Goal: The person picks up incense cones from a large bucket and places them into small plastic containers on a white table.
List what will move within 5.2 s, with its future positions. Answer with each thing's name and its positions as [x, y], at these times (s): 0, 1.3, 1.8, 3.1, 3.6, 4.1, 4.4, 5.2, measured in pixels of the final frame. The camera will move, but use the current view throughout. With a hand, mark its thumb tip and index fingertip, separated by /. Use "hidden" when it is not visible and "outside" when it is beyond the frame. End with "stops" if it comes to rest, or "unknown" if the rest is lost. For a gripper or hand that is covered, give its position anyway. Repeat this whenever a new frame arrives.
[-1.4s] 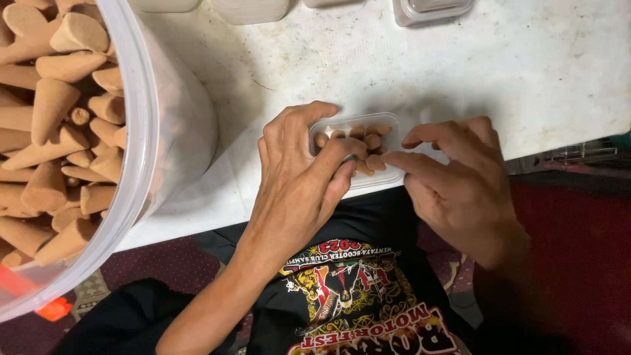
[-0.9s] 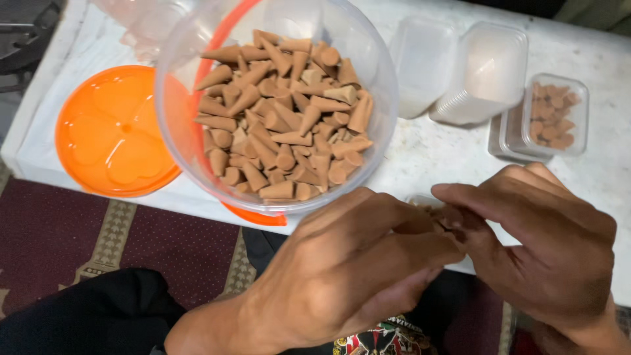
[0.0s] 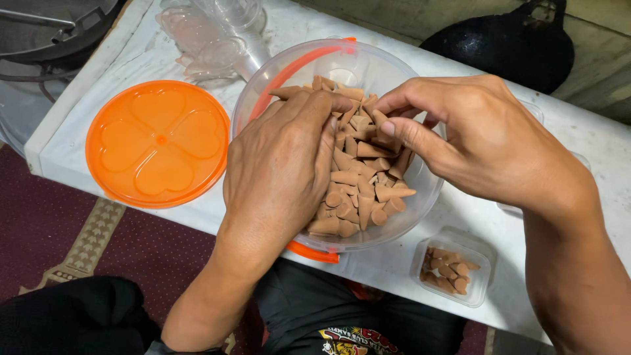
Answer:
brown incense cone: [381, 119] [368, 153] [494, 219] [477, 269] [467, 268] [460, 264] [458, 263] [455, 276]
left hand: [331, 123]/[347, 106] [335, 122]/[353, 103] [460, 227]/[504, 232] [457, 275]/[440, 266] [452, 263]/[441, 264] [440, 266]/[438, 265] [437, 264]/[433, 264] [447, 259]/[435, 269]
right hand: [388, 128]/[375, 115] [379, 141]/[371, 144] [511, 200]/[506, 205] [480, 281]/[484, 267] [461, 269]/[467, 267] [456, 268]/[459, 265] [456, 270]/[459, 266] [456, 285]/[457, 277]

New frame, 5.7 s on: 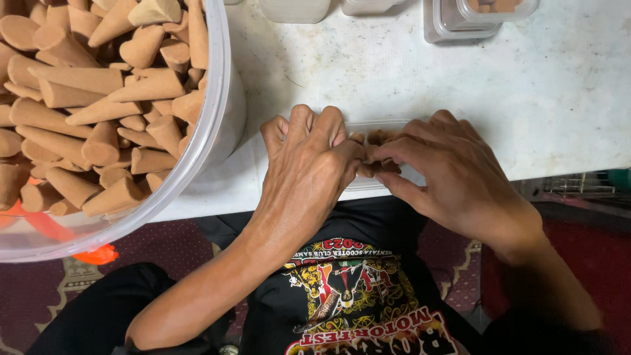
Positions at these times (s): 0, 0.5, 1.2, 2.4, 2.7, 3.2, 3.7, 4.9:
brown incense cone: [373, 155] [374, 153] [371, 146] [403, 140] [407, 136] [410, 139] [380, 147] [378, 146]
left hand: [360, 152]/[346, 164] [356, 146]/[341, 157] [336, 148]/[333, 166] [343, 156]/[335, 157] [353, 154]/[346, 162] [358, 153]/[352, 159] [364, 152]/[350, 164] [359, 145]/[345, 161]
right hand: [380, 177]/[369, 157] [378, 157]/[379, 154] [370, 154]/[370, 138] [411, 153]/[420, 124] [412, 149]/[430, 130] [413, 151]/[428, 131] [381, 155]/[380, 138] [380, 157]/[378, 136]

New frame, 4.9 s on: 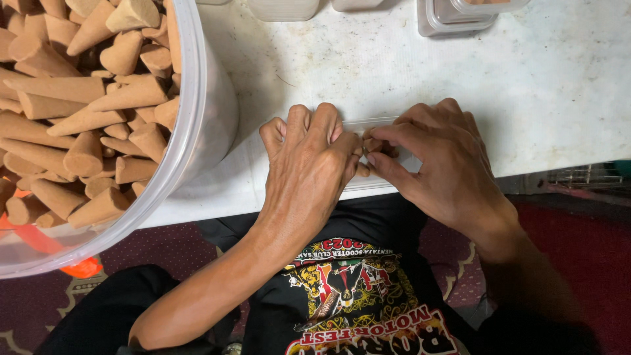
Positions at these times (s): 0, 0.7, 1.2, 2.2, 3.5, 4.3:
brown incense cone: [373, 145] [386, 140] [419, 156] [399, 165] hidden hidden
left hand: [353, 145]/[339, 161] [353, 150]/[344, 158] [374, 160]/[371, 162] [389, 150]/[374, 161] unknown
right hand: [375, 156]/[373, 134] [391, 149]/[389, 131] [424, 168]/[418, 153] [410, 173]/[409, 166] [144, 116]/[158, 106] outside

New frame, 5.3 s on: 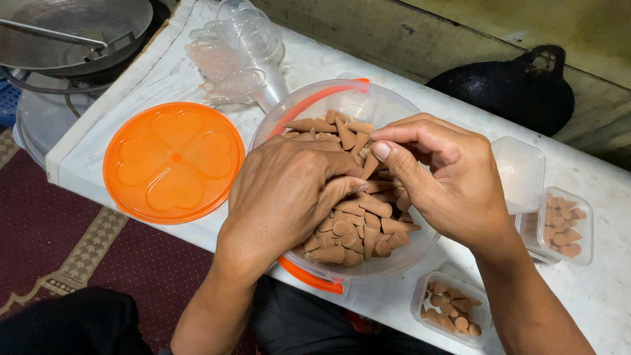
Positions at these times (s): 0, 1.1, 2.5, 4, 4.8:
brown incense cone: [371, 164] [371, 169] [516, 314] [497, 312] [460, 313]
left hand: [373, 183]/[349, 187] [352, 188]/[349, 190] [480, 313]/[473, 299] [444, 310]/[438, 307] [452, 306]/[453, 299]
right hand: [378, 148]/[371, 143] [374, 147]/[372, 148] [520, 322]/[526, 312] [499, 317]/[505, 317] [459, 317]/[461, 315]

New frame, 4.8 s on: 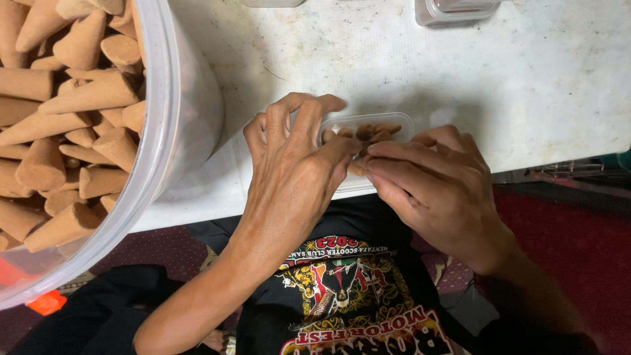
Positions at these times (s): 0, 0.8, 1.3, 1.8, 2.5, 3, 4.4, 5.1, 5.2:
brown incense cone: hidden hidden hidden hidden hidden hidden [245, 113] [413, 157] [414, 143]
left hand: [353, 156]/[354, 146] [348, 157]/[349, 149] [355, 159]/[348, 151] [352, 167]/[348, 159] unknown
right hand: [372, 161]/[369, 161] [365, 159]/[363, 163] [366, 163]/[361, 158] [385, 156]/[377, 151] unknown

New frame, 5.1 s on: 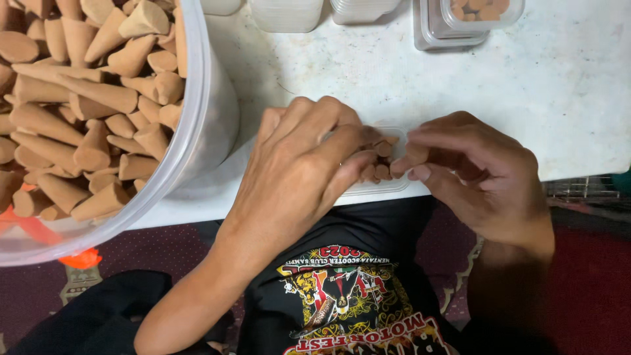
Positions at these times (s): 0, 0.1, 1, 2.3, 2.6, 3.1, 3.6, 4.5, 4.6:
brown incense cone: [408, 161] [409, 148] [368, 148] [363, 150] [362, 150] hidden hidden hidden hidden
brown incense cone: hidden hidden hidden hidden hidden hidden hidden [11, 154] [38, 151]
left hand: [371, 156]/[368, 142] [358, 156]/[356, 141] [351, 158]/[339, 152] [348, 162]/[349, 153] [343, 168]/[345, 149] [288, 257]/[286, 235] outside unknown
right hand: [416, 172]/[411, 141] [412, 154]/[407, 141] [391, 147]/[368, 145] [381, 151]/[360, 152] [386, 151]/[363, 150] [333, 129]/[341, 142] outside outside/[31, 159] [33, 156]/[97, 146]

